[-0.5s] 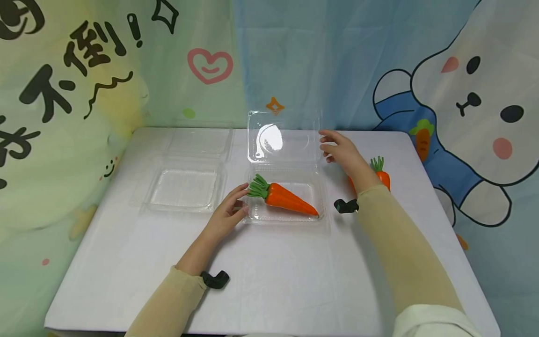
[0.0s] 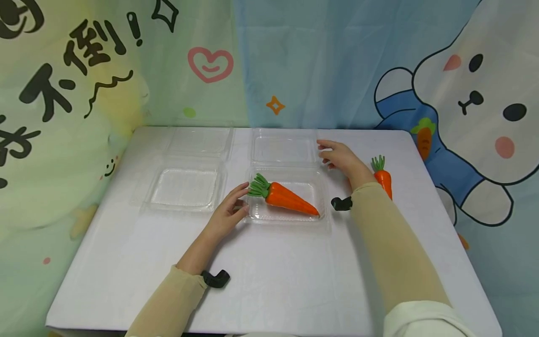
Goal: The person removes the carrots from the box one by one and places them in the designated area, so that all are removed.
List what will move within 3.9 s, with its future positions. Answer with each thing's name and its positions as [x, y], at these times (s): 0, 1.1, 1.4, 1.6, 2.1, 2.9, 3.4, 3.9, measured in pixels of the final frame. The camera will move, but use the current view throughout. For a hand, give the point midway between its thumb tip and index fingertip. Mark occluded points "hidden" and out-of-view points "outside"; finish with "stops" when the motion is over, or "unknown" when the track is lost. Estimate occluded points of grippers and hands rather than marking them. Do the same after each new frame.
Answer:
orange toy carrot with green top: [286, 198] [286, 198] [286, 198] [286, 198] [287, 198] [287, 193] [299, 173] [348, 167]
right hand: [323, 149] [301, 160] [288, 185] [285, 192] [283, 196] [285, 189] [300, 167] [347, 155]

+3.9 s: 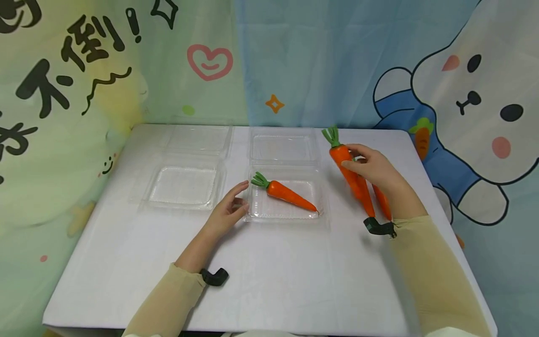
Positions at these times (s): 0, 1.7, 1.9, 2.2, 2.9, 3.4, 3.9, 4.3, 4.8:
orange toy carrot with green top: [347, 166] hidden [398, 191] stops

